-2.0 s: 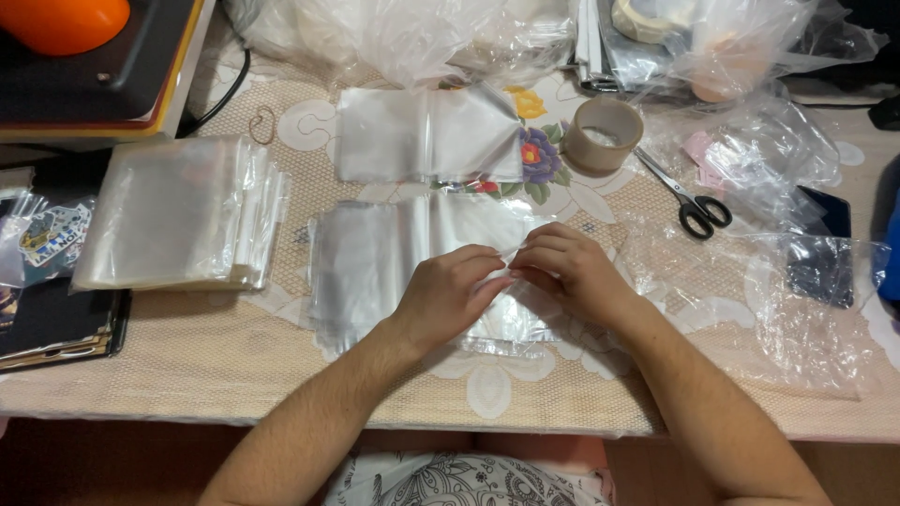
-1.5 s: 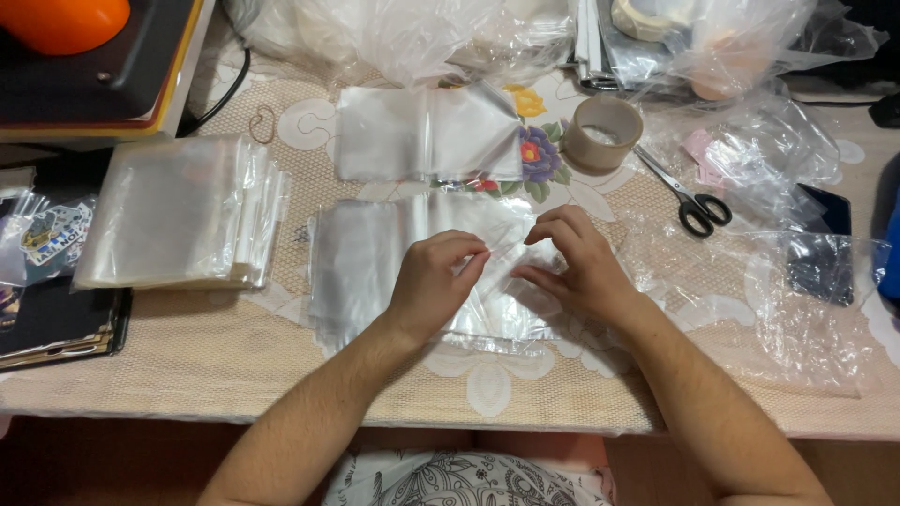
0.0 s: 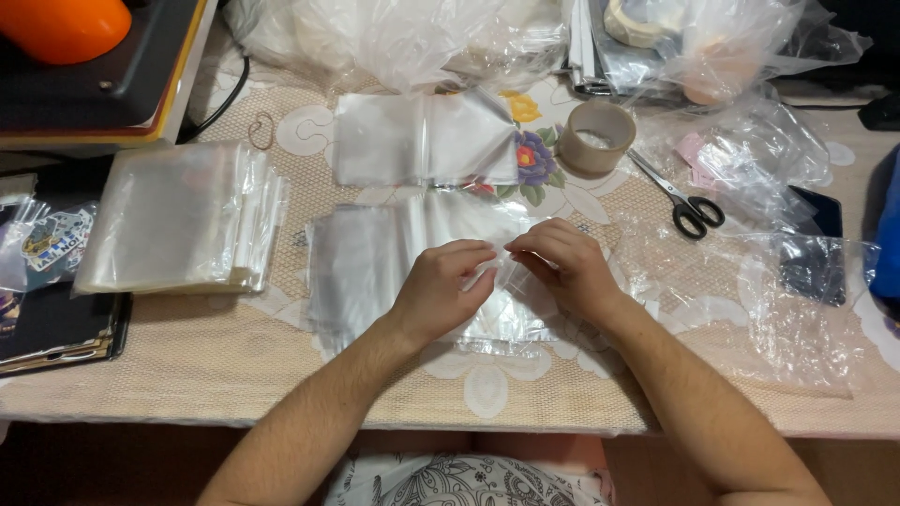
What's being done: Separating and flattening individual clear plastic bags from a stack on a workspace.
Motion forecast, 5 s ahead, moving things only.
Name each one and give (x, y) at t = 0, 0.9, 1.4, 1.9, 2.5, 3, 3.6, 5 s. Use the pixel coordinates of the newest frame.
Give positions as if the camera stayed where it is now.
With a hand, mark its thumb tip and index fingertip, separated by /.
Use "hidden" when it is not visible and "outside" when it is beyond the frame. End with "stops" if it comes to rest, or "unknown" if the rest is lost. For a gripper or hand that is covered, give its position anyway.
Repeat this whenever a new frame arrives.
left hand: (492, 270)/(501, 256) (465, 254)/(490, 248) (495, 270)/(498, 261) (491, 267)/(493, 262) (489, 266)/(492, 262) (479, 247)/(479, 240) (480, 261)/(487, 246) (511, 296)/(503, 268)
right hand: (514, 252)/(505, 249) (518, 249)/(511, 242) (510, 256)/(505, 252) (515, 254)/(508, 249) (514, 260)/(515, 254) (516, 277)/(519, 263) (523, 272)/(522, 248) (512, 265)/(505, 264)

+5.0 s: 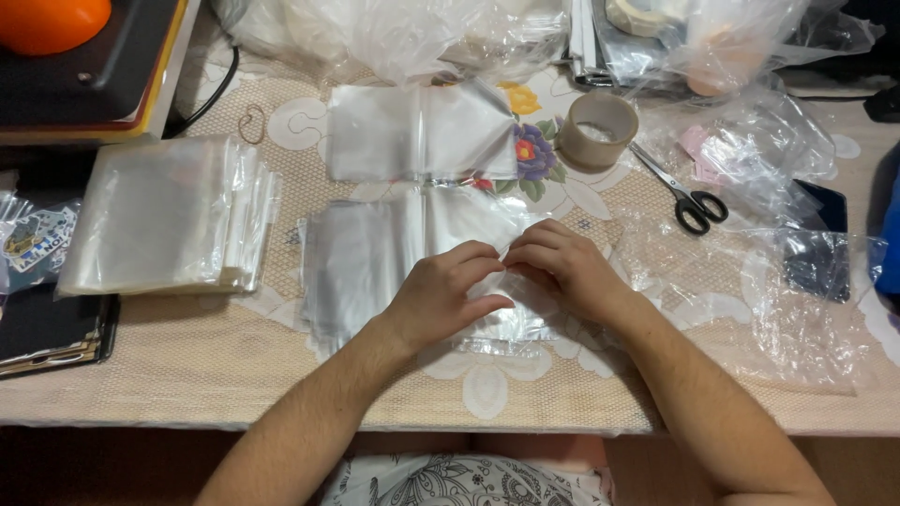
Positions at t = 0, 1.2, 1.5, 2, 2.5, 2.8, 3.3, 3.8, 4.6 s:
left hand: (511, 296)/(503, 268) (483, 261)/(488, 218) (484, 260)/(493, 211) (489, 266)/(483, 266) (481, 265)/(509, 254) (468, 258)/(497, 245) (499, 285)/(503, 269) (486, 272)/(495, 261) (474, 243)/(472, 242)
right hand: (512, 265)/(504, 263) (499, 275)/(503, 246) (512, 250)/(517, 228) (515, 241)/(511, 237) (516, 242)/(514, 237) (519, 283)/(515, 259) (511, 264)/(503, 258) (518, 259)/(517, 257) (518, 257)/(518, 254)

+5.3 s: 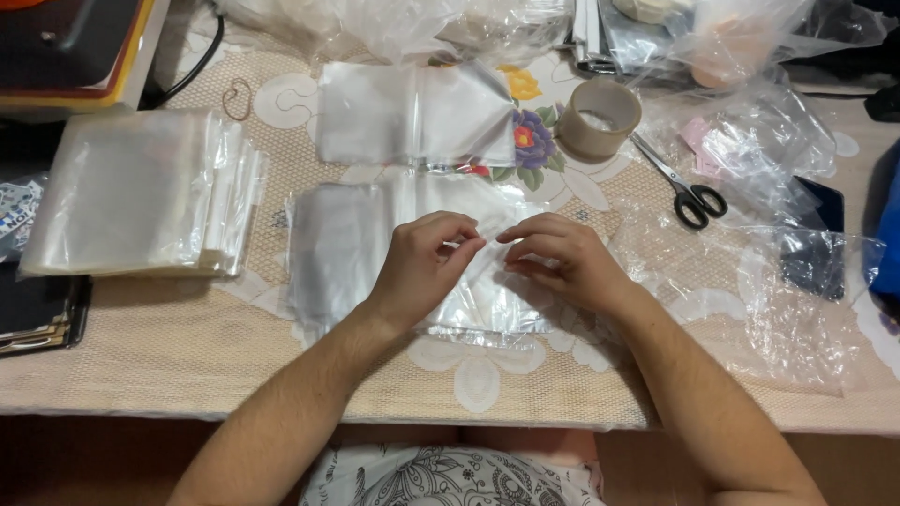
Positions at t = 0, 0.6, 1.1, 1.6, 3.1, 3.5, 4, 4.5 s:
left hand: (483, 245)/(480, 239) (491, 249)/(492, 241) (487, 246)/(490, 236) (465, 255)/(487, 259) (483, 284)/(495, 256) (472, 271)/(495, 250) (478, 246)/(479, 241) (488, 256)/(475, 248)
right hand: (505, 264)/(506, 261) (496, 247)/(494, 239) (499, 235)/(518, 185) (516, 233)/(528, 229) (510, 248)/(502, 244) (509, 238)/(503, 239) (527, 229)/(502, 224) (513, 232)/(511, 228)

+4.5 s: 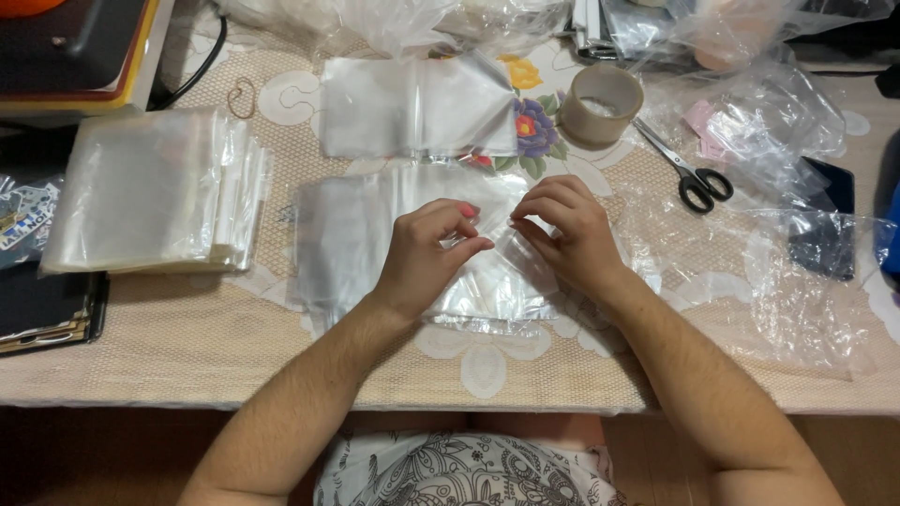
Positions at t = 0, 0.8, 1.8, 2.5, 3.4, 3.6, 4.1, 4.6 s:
left hand: (489, 243)/(477, 235) (468, 229)/(483, 238) (466, 260)/(492, 262) (496, 271)/(493, 245) (460, 234)/(494, 232) (493, 255)/(498, 233) (463, 241)/(480, 257) (481, 248)/(493, 237)
right hand: (514, 219)/(512, 215) (497, 254)/(487, 232) (516, 216)/(509, 201) (509, 237)/(505, 232) (507, 243)/(504, 238) (505, 233)/(504, 232) (507, 259)/(511, 249) (504, 234)/(499, 227)

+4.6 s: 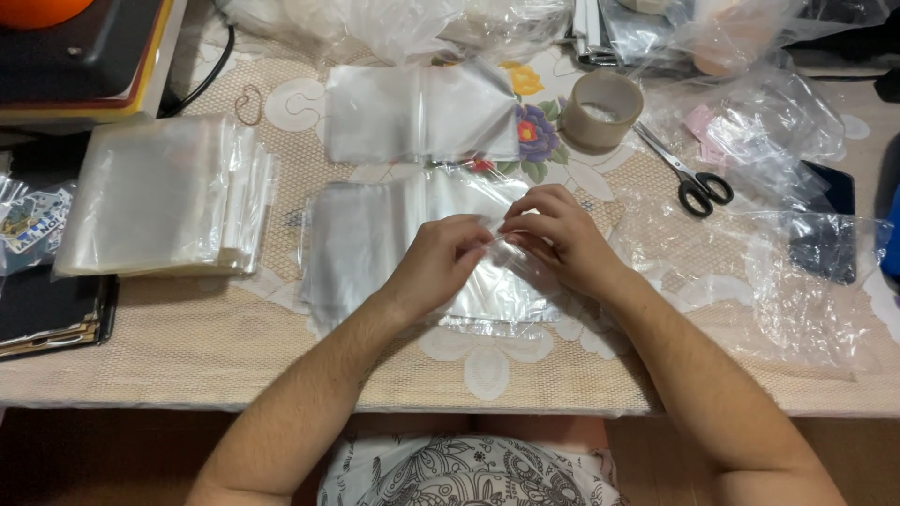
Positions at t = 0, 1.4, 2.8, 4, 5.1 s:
bunch of clear plastic bags: (449, 247) (451, 248) (435, 243) (429, 241) (436, 247)
left hand: (483, 251)/(494, 240) (465, 281)/(486, 254) (423, 231)/(460, 223) (438, 233)/(455, 213) (459, 246)/(467, 230)
right hand: (506, 237)/(500, 230) (512, 237)/(516, 235) (492, 301)/(481, 284) (481, 238)/(475, 233) (488, 240)/(478, 237)

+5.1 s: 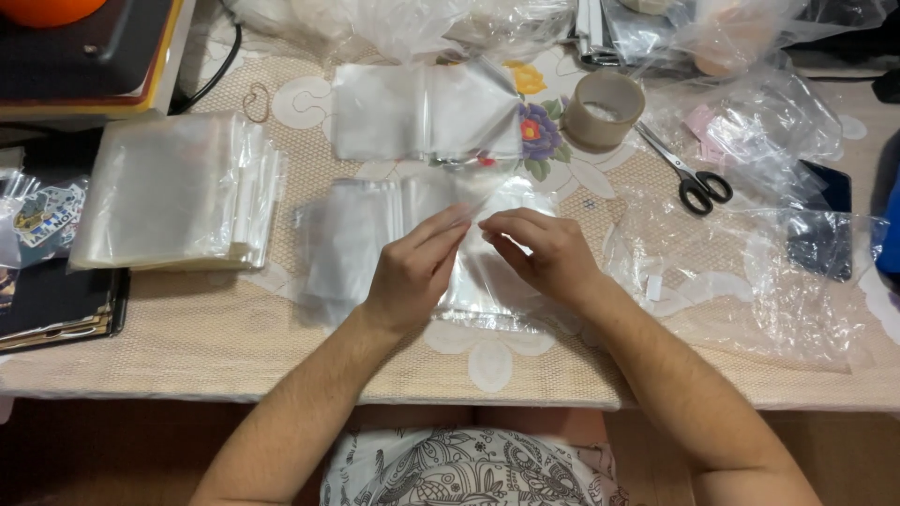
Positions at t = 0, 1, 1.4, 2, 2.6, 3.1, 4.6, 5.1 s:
bunch of clear plastic bags: (443, 239) (440, 231) (446, 236) (413, 212) (412, 212) (416, 212) (448, 226) (435, 214)
left hand: (465, 238)/(473, 222) (450, 228)/(460, 190) (460, 250)/(455, 191) (388, 190)/(329, 145) (401, 195)/(355, 154) (407, 197)/(359, 154) (458, 234)/(451, 190) (441, 209)/(404, 166)
right hand: (494, 233)/(484, 230) (503, 278)/(502, 256) (508, 289)/(504, 285) (487, 300)/(468, 234) (490, 224)/(493, 208) (503, 202)/(506, 199) (502, 203)/(504, 192) (510, 214)/(502, 182)

